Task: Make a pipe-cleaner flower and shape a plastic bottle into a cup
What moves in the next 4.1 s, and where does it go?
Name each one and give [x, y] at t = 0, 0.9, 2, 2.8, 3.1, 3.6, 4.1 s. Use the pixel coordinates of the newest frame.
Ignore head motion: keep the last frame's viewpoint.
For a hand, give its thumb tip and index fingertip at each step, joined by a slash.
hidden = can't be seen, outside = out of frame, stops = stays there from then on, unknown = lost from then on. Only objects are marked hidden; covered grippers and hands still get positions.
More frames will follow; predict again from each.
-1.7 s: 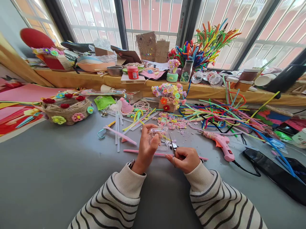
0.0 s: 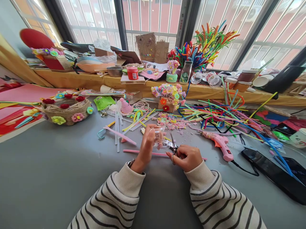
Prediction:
left hand: [152, 130]/[158, 130] [150, 128]/[159, 130] [150, 127]/[161, 132] [148, 126]/[164, 124] [161, 133]/[160, 121] [159, 131]/[161, 122] [156, 129]/[162, 127]
right hand: [168, 154]/[180, 162] [169, 151]/[179, 161] [169, 151]/[181, 161] [173, 147]/[182, 157] stops

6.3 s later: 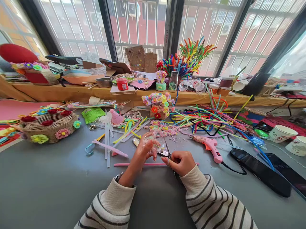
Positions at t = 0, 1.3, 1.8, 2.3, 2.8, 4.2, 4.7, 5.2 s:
left hand: [152, 140]/[153, 132] [150, 141]/[156, 139] [149, 139]/[157, 140] [146, 139]/[157, 143] [150, 140]/[155, 133] [152, 140]/[155, 133] [150, 140]/[156, 138] [151, 140]/[158, 138]

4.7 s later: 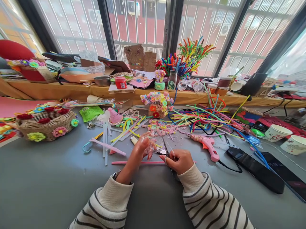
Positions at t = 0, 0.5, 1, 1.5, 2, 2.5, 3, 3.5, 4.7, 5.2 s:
left hand: [147, 139]/[154, 137] [148, 138]/[155, 136] [146, 138]/[156, 139] [150, 139]/[153, 131] [149, 140]/[157, 139] [145, 138]/[154, 138] [144, 137]/[155, 140] [150, 143]/[153, 136] [143, 136]/[156, 142] [146, 138]/[156, 141]

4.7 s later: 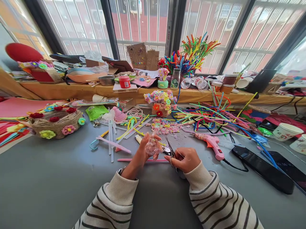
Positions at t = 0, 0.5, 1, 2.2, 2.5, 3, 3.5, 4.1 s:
left hand: [148, 134]/[161, 140] [152, 137]/[160, 139] [150, 136]/[159, 132] [149, 135]/[159, 133] [147, 134]/[159, 135] [148, 135]/[159, 134] [150, 135]/[160, 135] [155, 138]/[158, 132]

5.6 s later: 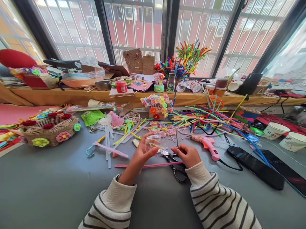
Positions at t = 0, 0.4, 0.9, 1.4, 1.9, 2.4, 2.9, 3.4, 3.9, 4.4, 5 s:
small metal scissors: [177, 145] [178, 143] [170, 155] stops
left hand: [158, 147]/[154, 134] [163, 153]/[155, 136] [163, 150]/[154, 133] [163, 153]/[157, 135] [163, 151]/[156, 135] [158, 147]/[152, 133] [147, 140]/[155, 141] [154, 144]/[154, 141] [154, 145]/[153, 141] [146, 138]/[154, 140] [145, 138]/[155, 137]
right hand: [172, 149]/[176, 156] [172, 148]/[172, 153] [167, 161]/[169, 167] [166, 163]/[169, 172] [165, 160]/[171, 171] [165, 161]/[172, 169] [164, 161]/[171, 172] [162, 162]/[168, 173] [162, 163]/[174, 171] [164, 159]/[176, 168] [167, 154]/[175, 165]

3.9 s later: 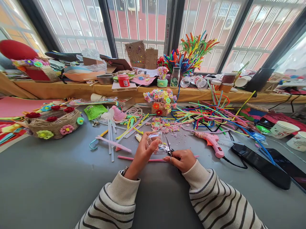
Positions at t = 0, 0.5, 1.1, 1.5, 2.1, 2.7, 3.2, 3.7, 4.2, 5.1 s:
clear plastic bottle piece: [154, 141] [154, 143] [154, 141] [154, 145] [155, 148] [159, 138] [159, 141] [159, 141] [158, 137] [163, 140]
small metal scissors: [170, 151] [171, 150] [171, 152] [170, 153] [171, 150] [174, 147] [171, 150] [170, 152] [177, 145] [181, 143]
left hand: [157, 140]/[156, 136] [149, 133]/[157, 136] [149, 133]/[158, 132] [151, 135]/[158, 134] [154, 137]/[159, 141] [165, 147]/[157, 129] [162, 143]/[159, 131] [161, 142]/[159, 133] [164, 145]/[156, 129] [165, 147]/[163, 131]
right hand: [164, 158]/[177, 166] [167, 154]/[179, 163] [170, 149]/[178, 161] [165, 159]/[171, 167] [166, 156]/[175, 164] [172, 152]/[173, 165] [169, 160]/[174, 170] [166, 161]/[172, 170] [172, 148]/[171, 160] [174, 144]/[169, 147]

